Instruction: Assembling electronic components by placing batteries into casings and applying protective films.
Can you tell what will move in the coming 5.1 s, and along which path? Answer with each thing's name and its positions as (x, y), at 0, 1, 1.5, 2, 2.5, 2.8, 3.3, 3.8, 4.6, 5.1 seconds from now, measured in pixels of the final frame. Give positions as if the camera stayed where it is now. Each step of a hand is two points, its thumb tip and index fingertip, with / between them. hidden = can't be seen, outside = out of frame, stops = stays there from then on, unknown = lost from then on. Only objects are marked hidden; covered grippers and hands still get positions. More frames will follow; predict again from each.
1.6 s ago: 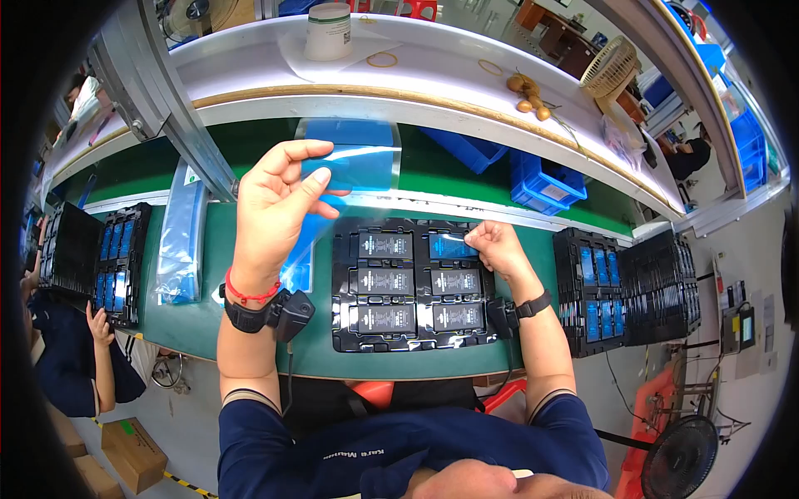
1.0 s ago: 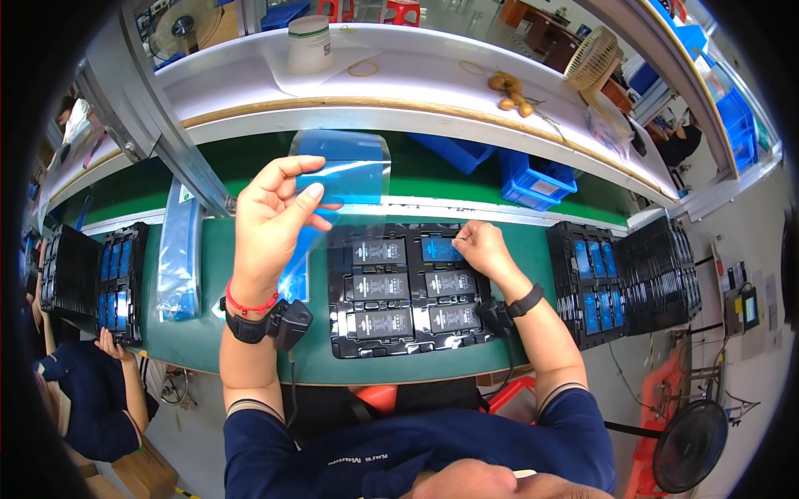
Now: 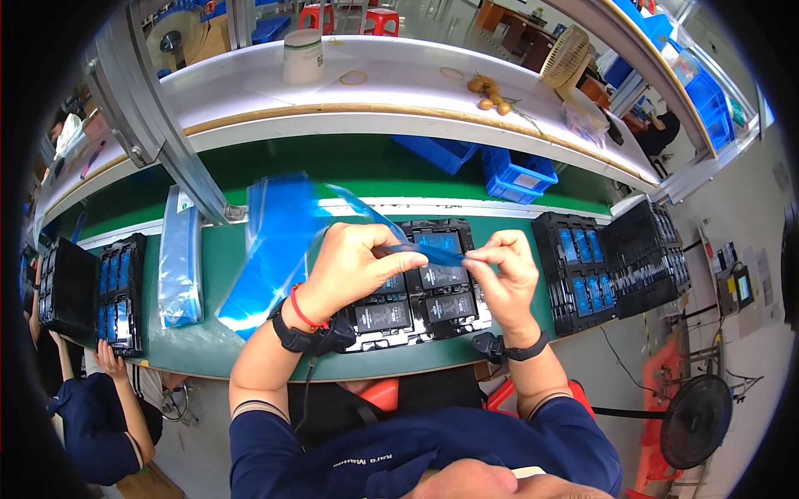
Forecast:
clear backing sheet with blue films: (385, 233) (362, 191) (366, 204) (406, 259) (387, 243) (371, 215) (370, 209) (373, 204) (393, 240) (290, 201)
blue protective film piece: (437, 254) (442, 276) stops
blue protective film piece: hidden hidden hidden (423, 262) (475, 271) (451, 308) (449, 307) (444, 308) stops
blue protective film piece: hidden hidden hidden hidden hidden hidden hidden hidden (407, 241) (387, 236)
left hand: (414, 262)/(397, 255) (352, 208)/(354, 176) (356, 210)/(359, 170) (398, 256)/(405, 249) (390, 269)/(383, 237) (368, 222)/(369, 212) (365, 223)/(368, 214) (360, 226)/(366, 200) (385, 247)/(387, 236) (241, 173)/(241, 157)
right hand: (467, 262)/(474, 254) (456, 269)/(464, 270) (455, 272)/(462, 271) (435, 268)/(446, 245) (499, 277)/(501, 276) (463, 297)/(470, 301) (460, 298)/(467, 300) (459, 300)/(467, 293) (422, 256)/(428, 247) (398, 232)/(409, 233)

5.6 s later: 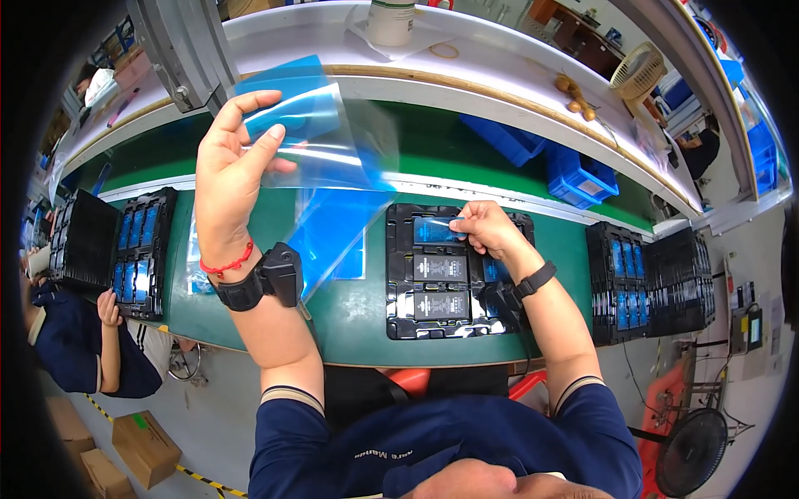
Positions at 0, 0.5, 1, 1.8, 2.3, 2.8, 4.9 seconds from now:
clear backing sheet with blue films: (322, 140) (333, 174) (417, 172) (451, 212) (357, 137) hidden (476, 240)
blue protective film piece: hidden hidden hidden (477, 217) (440, 267) stops
left hand: (283, 126)/(279, 95) (289, 126)/(285, 96) (405, 170)/(415, 118) (439, 209)/(420, 202) (329, 119)/(332, 103) unknown
right hand: (451, 224)/(463, 225) (448, 228)/(458, 229) (483, 207)/(498, 194) (509, 234)/(521, 229) (457, 257)/(465, 260) (453, 259)/(460, 263) (496, 237)/(495, 232)

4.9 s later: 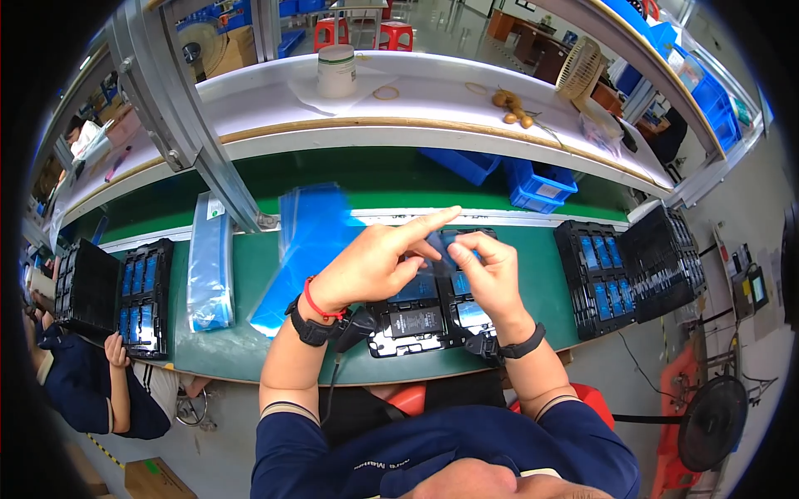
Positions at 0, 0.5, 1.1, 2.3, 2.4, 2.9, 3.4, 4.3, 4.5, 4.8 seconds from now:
black battery tray: (438, 292) (438, 292) (438, 292) (438, 292) (438, 292) (438, 292) (438, 291) (518, 266) (576, 270) (605, 272)
clear backing sheet with blue films: (431, 256) (424, 255) (388, 282) (343, 262) (344, 262) (346, 261) (349, 251) (347, 237) (346, 241) (352, 244)
blue protective film piece: (452, 250) (452, 250) (452, 250) (452, 250) (452, 250) (452, 250) (467, 253) (567, 244) (621, 269) (636, 294)
blue protective film piece: (461, 283) (461, 283) (461, 283) (461, 283) (461, 283) (461, 283) (471, 282) (558, 272) (606, 285) (617, 295)
blue protective film piece: (472, 314) (472, 314) (472, 314) (472, 314) (472, 314) (472, 314) (477, 314) (549, 304) (590, 305) (597, 298)
blue protective film piece: (405, 258) (405, 258) (405, 258) (405, 258) (405, 258) (405, 258) (404, 258) (498, 222) (577, 232) (618, 251)
blue protective film piece: (415, 291) (415, 291) (415, 291) (415, 291) (415, 291) (415, 291) (408, 290) (487, 249) (560, 247) (602, 252)
blue protective film piece: (437, 247) (442, 237) (447, 253) (421, 326) (421, 326) (416, 327) (410, 325) (470, 279) (540, 261) (582, 250)
left hand: (414, 256)/(453, 206) (441, 260)/(447, 256) (416, 256)/(427, 230) (363, 210)/(370, 180) (364, 210)/(371, 181) (365, 210)/(370, 182) (365, 215)/(369, 188) (356, 213)/(363, 189) (360, 216)/(366, 196) (364, 219)/(370, 203)
right hand: (451, 250)/(451, 247) (456, 257)/(456, 247) (468, 254)/(474, 253) (436, 315)/(442, 319) (435, 315)/(442, 319) (432, 318)/(442, 310) (494, 289)/(509, 283) (579, 289)/(582, 274) (617, 308)/(621, 299) (614, 311)/(625, 319)

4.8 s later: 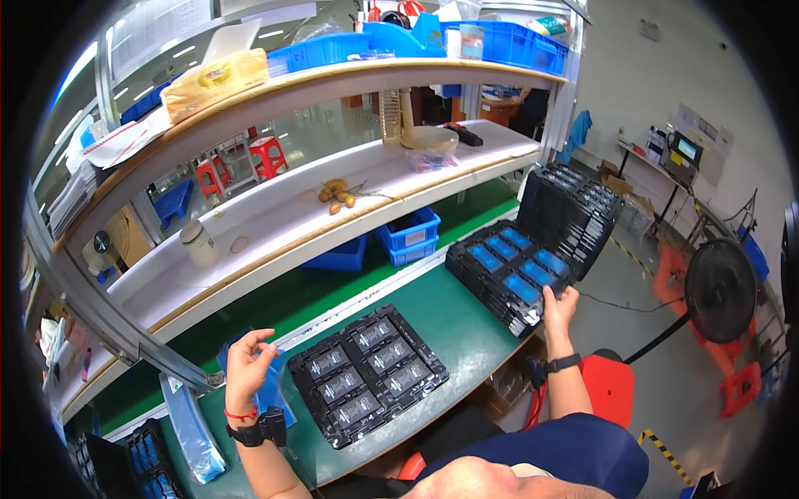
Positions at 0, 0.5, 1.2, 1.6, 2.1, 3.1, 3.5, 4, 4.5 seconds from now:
clear backing sheet with blue films: (275, 372) (274, 377) (432, 403) (498, 381) hidden hidden hidden hidden hidden
clear backing sheet with blue films: (267, 389) (267, 389) (267, 389) (267, 389) (267, 389) (255, 392) (256, 389) (259, 395) (263, 409)
left hand: (273, 348)/(272, 334) (273, 353)/(272, 337) (417, 403)/(417, 392) (295, 413)/(280, 403) (253, 435)/(229, 433) (281, 427)/(248, 425) (280, 426)/(256, 424) (279, 427)/(248, 421) (258, 434)/(239, 426)
right hand: (545, 288)/(561, 287) (542, 294)/(562, 287) (452, 404)/(448, 389) (519, 364)/(514, 366) (507, 372)/(510, 380) (475, 405)/(472, 394) (475, 412)/(477, 403) stops

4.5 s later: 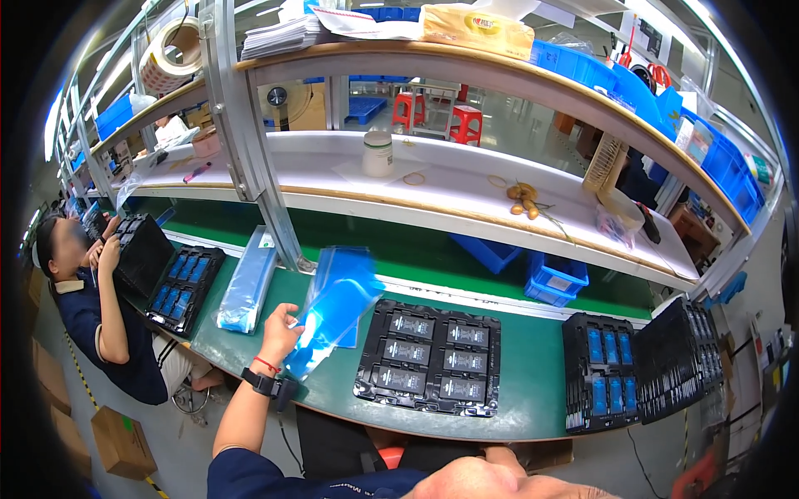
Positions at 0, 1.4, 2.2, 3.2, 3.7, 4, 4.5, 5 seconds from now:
clear backing sheet with blue films: (331, 318) (428, 318) (433, 307) (401, 286) (405, 276) (405, 280) (407, 277) (426, 288)
blue protective film piece: hidden hidden (438, 333) (472, 337) stops
left hand: (303, 331)/(294, 312) (407, 305)/(411, 295) (428, 339)/(432, 330) (400, 304)/(402, 282) (401, 304)/(404, 283) (401, 305)/(404, 283) (402, 307)/(406, 285) (417, 319)/(423, 294)
right hand: (474, 460)/(480, 451) (436, 352)/(438, 325) (453, 338)/(457, 325) (486, 332)/(491, 334) (485, 333)/(491, 335) (485, 333)/(491, 335) (482, 337)/(487, 339) (450, 341)/(467, 310)

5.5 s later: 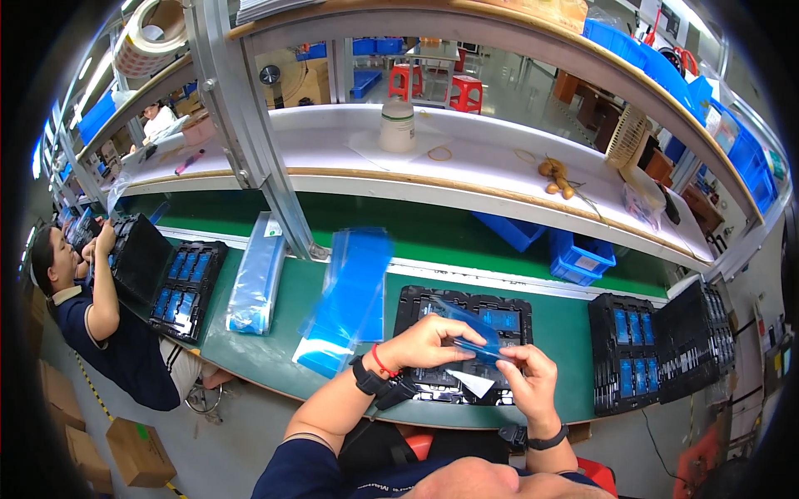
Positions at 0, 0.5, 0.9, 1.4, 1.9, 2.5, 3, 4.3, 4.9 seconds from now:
clear backing sheet with blue films: (464, 337) (468, 331) (464, 328) (463, 329) (437, 287) (433, 288) (435, 292) (459, 324) (437, 299)
blue protective film piece: (481, 351) (484, 355) (486, 357) (492, 364) (505, 348) (498, 345) hidden (493, 342) (493, 342)
blue protective film piece: hidden hidden hidden hidden hidden hidden hidden (471, 327) (509, 368)
left hand: (467, 360)/(483, 345) (473, 359)/(469, 357) (473, 360)/(459, 357) (468, 367)/(465, 356) (430, 293)/(435, 278) (429, 294)/(433, 273) (431, 295)/(435, 276) (457, 327)/(465, 303) (431, 296)/(436, 283)
right hand: (499, 364)/(503, 355) (499, 371)/(503, 363) (501, 370)/(507, 365) (511, 373)/(517, 369) (526, 348)/(530, 352) (514, 340)/(521, 343) unknown

